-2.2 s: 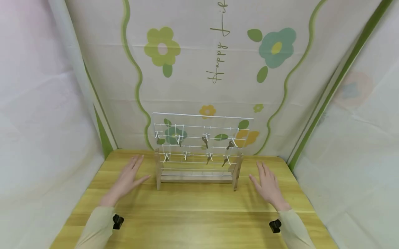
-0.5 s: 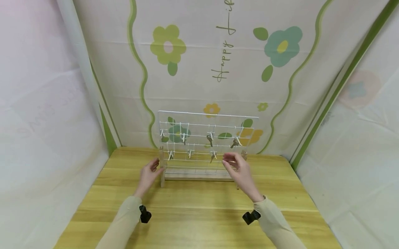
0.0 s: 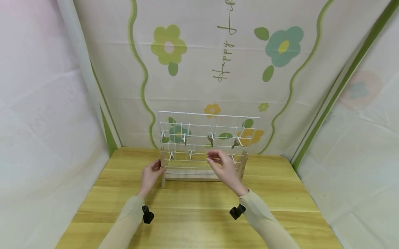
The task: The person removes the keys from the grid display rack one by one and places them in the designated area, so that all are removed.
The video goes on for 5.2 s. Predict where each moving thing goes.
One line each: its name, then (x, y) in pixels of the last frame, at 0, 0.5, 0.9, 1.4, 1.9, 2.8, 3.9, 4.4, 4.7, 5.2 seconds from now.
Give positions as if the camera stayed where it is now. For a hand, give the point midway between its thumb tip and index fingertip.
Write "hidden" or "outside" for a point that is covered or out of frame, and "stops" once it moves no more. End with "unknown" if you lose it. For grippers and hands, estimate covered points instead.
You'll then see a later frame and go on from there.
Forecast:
silver key with ring: (163, 135) (163, 135) (163, 135) (163, 135) (163, 135) (163, 135) (160, 139) (160, 142) (160, 143) (163, 155)
right hand: (207, 158) (194, 155) (184, 155) (171, 149) (165, 144) (163, 136) (163, 137) (162, 139) (162, 140) (165, 151)

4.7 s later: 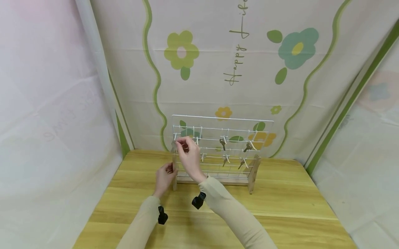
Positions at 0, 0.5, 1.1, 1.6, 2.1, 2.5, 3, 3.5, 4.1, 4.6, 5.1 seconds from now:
silver key with ring: (173, 146) (177, 158) (187, 178) (189, 194) (188, 202) stops
right hand: (175, 143) (178, 154) (187, 174) (189, 189) (188, 197) (188, 199) (188, 199) (188, 200) (189, 200) (192, 192) (195, 179)

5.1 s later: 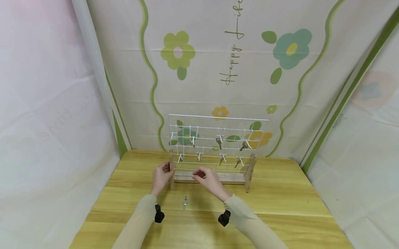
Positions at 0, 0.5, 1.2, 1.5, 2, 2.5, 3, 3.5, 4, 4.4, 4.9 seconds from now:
silver key with ring: (193, 142) (193, 142) (193, 142) (193, 143) (193, 143) (192, 144) (191, 150) (191, 152) (190, 163) (192, 178) (195, 195)
right hand: (192, 178) (195, 160) (196, 142) (195, 142) (193, 141) (194, 143) (194, 146) (195, 149) (194, 161) (195, 177) (197, 192)

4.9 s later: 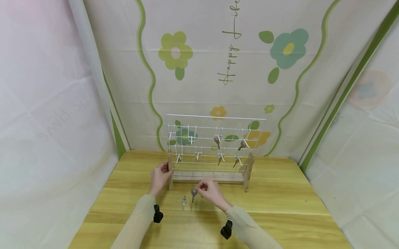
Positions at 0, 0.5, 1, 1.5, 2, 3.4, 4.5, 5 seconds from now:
silver key with ring: (194, 194) (194, 201) stops
right hand: (196, 192) (195, 198) (194, 199) (194, 200) (194, 201) (199, 189) (221, 141) (220, 138)

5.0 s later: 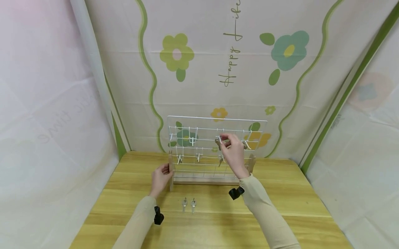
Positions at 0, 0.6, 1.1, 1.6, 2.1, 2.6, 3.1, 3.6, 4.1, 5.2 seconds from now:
silver key with ring: (218, 142) (219, 145) (220, 148) (221, 152) (215, 166) (209, 184) (205, 196) (202, 202) stops
right hand: (221, 139) (219, 141) (222, 144) (224, 149) (218, 163) (211, 181) (207, 193) (204, 199) (204, 201) (205, 202)

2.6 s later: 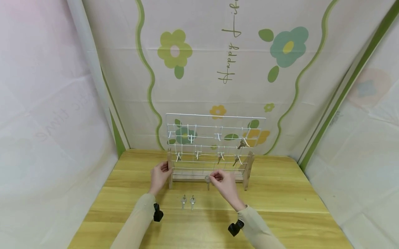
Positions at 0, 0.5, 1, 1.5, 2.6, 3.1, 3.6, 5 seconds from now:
silver key with ring: (208, 181) (204, 194) (201, 200) stops
right hand: (209, 179) (205, 191) (203, 197) (203, 199) (204, 200) (209, 195) (217, 183) (248, 144)

